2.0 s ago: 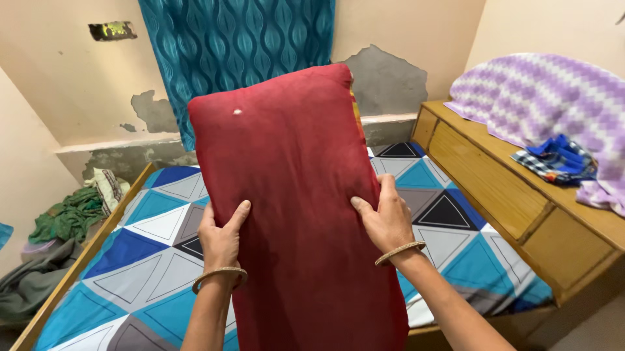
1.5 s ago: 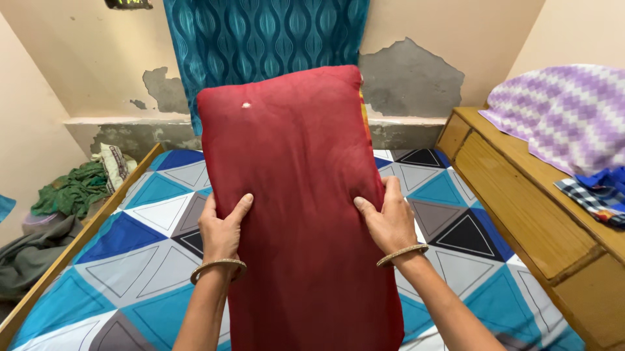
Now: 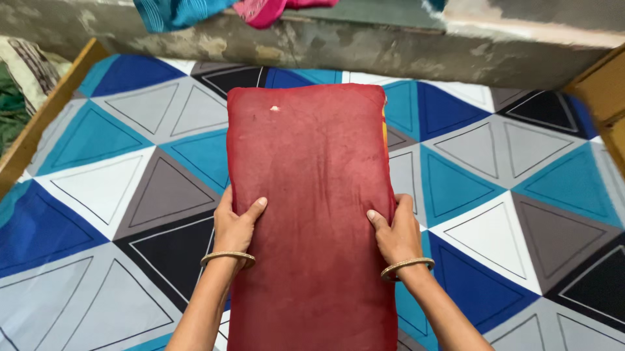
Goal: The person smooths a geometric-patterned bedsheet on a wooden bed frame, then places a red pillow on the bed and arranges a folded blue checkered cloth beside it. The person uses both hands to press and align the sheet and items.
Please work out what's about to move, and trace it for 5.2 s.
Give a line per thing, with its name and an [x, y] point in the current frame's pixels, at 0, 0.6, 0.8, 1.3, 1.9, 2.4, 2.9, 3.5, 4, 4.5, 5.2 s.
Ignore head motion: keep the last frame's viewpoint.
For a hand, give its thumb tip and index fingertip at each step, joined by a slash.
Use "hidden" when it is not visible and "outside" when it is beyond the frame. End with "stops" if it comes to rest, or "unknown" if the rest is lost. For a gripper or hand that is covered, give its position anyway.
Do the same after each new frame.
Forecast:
red pillow: [312, 222] [312, 215] [312, 211] [315, 214] [325, 239] [325, 239] [325, 239] [325, 239] [325, 239] hidden hidden
left hand: [265, 199]/[246, 177] [269, 214]/[245, 198] [271, 216]/[246, 199] [273, 221]/[259, 198] [298, 240]/[274, 217] [356, 237]/[337, 199] [489, 276]/[460, 211] outside outside unknown
right hand: [372, 211]/[393, 199] [352, 220]/[366, 198] [348, 222]/[364, 201] [331, 234]/[340, 208] [328, 276]/[342, 238] [399, 292]/[427, 233] outside outside unknown

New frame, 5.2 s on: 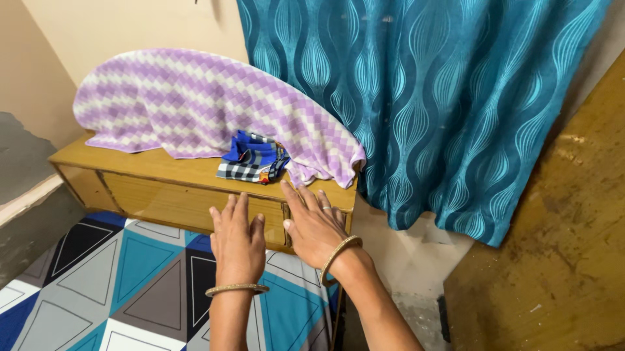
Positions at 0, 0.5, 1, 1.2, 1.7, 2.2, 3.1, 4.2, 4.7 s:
blue checkered pillowcase: [253, 159] [253, 159] [253, 159] [253, 159] [244, 162] [244, 161] [226, 157] [229, 154] [183, 176]
left hand: [261, 216]/[243, 193] [276, 169]/[260, 155] [281, 150]/[266, 139] [279, 150]/[265, 140] [281, 163]/[270, 161] [271, 171]/[261, 166] [215, 152]/[213, 156] [215, 152]/[200, 133] [179, 180]/[138, 160]
right hand: [288, 225]/[287, 183] [300, 171]/[297, 141] [302, 151]/[293, 126] [295, 149]/[286, 124] [287, 155]/[277, 138] [280, 165]/[269, 156] [255, 177]/[250, 144] [264, 171]/[256, 165] [224, 170]/[223, 165]

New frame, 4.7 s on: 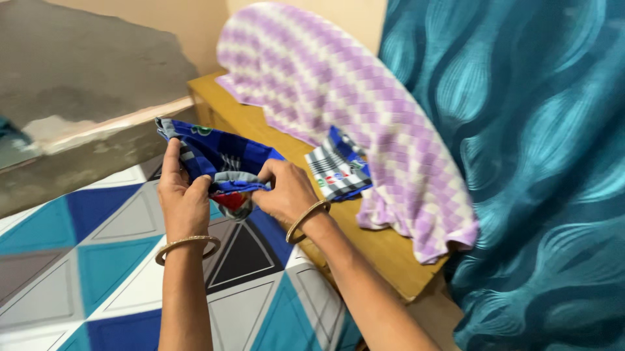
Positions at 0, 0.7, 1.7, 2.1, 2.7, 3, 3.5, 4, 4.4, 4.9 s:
blue checkered pillowcase: [223, 171] [16, 281] outside outside outside outside outside outside outside outside
left hand: [207, 179]/[178, 139] outside outside outside outside outside outside unknown
right hand: [255, 191]/[261, 182] [52, 251]/[58, 244] outside outside outside outside outside unknown

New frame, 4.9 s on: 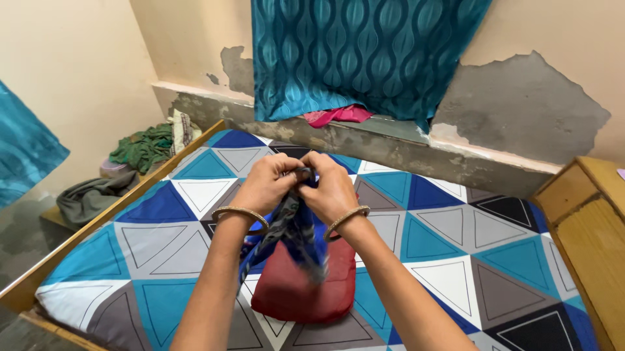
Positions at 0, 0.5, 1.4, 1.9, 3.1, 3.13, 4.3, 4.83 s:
blue checkered pillowcase: [291, 226] [313, 265] [314, 228] [327, 225] [321, 215] [322, 215] [298, 228] [324, 197]
left hand: [302, 176]/[305, 173] [293, 192]/[304, 184] [322, 167]/[320, 147] [308, 196]/[306, 200] [302, 169]/[302, 160] [304, 166]/[304, 155] [320, 152]/[311, 142] [285, 167]/[284, 173]
right hand: [300, 184]/[301, 166] [315, 143]/[318, 143] [317, 176]/[322, 165] [351, 128]/[349, 134] [358, 145]/[365, 116] [351, 152]/[357, 115] [320, 165]/[315, 139] [376, 122]/[378, 118]

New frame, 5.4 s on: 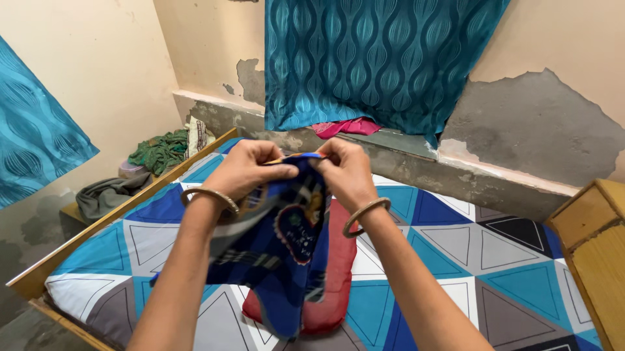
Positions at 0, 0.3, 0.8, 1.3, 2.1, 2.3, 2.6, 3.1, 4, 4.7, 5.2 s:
blue checkered pillowcase: [283, 234] [285, 233] [280, 253] [309, 241] [311, 225] [283, 220] [217, 200] [194, 176] [211, 160] [180, 161] [174, 138]
left hand: [294, 173]/[280, 174] [266, 178]/[265, 182] [294, 176]/[282, 184] [293, 171]/[286, 199] [296, 225]/[300, 228] [276, 206]/[282, 206] [215, 181]/[226, 181] [200, 226]/[205, 221] [155, 117]/[141, 122] [152, 102]/[135, 80] [153, 80]/[150, 49]
right hand: [316, 158]/[317, 159] [327, 161]/[316, 155] [290, 187]/[283, 175] [322, 139]/[328, 143] [320, 110]/[324, 114] [289, 116]/[293, 118] [210, 118]/[215, 118] [183, 89]/[184, 91] [294, 144]/[280, 136] [231, 150]/[247, 153] [212, 147]/[217, 140]

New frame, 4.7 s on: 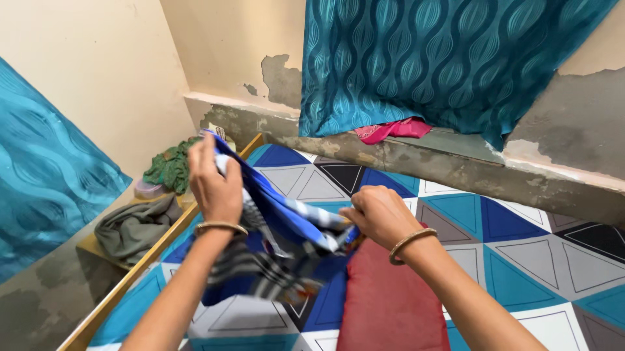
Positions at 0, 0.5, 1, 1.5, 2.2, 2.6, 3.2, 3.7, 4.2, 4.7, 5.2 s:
blue checkered pillowcase: [278, 239] [260, 203] [258, 192] [260, 219] [249, 176] [262, 250] [270, 264] [269, 264] [270, 269] [276, 272] [286, 277]
left hand: [230, 158]/[205, 129] [238, 132]/[238, 89] [225, 110]/[217, 71] [186, 160]/[194, 158] [187, 181]/[186, 160] [213, 281]/[211, 252] [249, 300]/[236, 299] [282, 299]/[267, 270] [288, 327]/[283, 313] [296, 321]/[294, 315] [314, 311]/[315, 301]
right hand: [340, 214]/[361, 216] [296, 200]/[297, 187] [288, 198]/[286, 194] [344, 198]/[342, 187] [310, 181]/[312, 160] [313, 252]/[308, 242] [316, 295]/[317, 281] [308, 298]/[312, 268] [301, 316]/[314, 297] [319, 310]/[323, 313] [344, 322]/[345, 301]

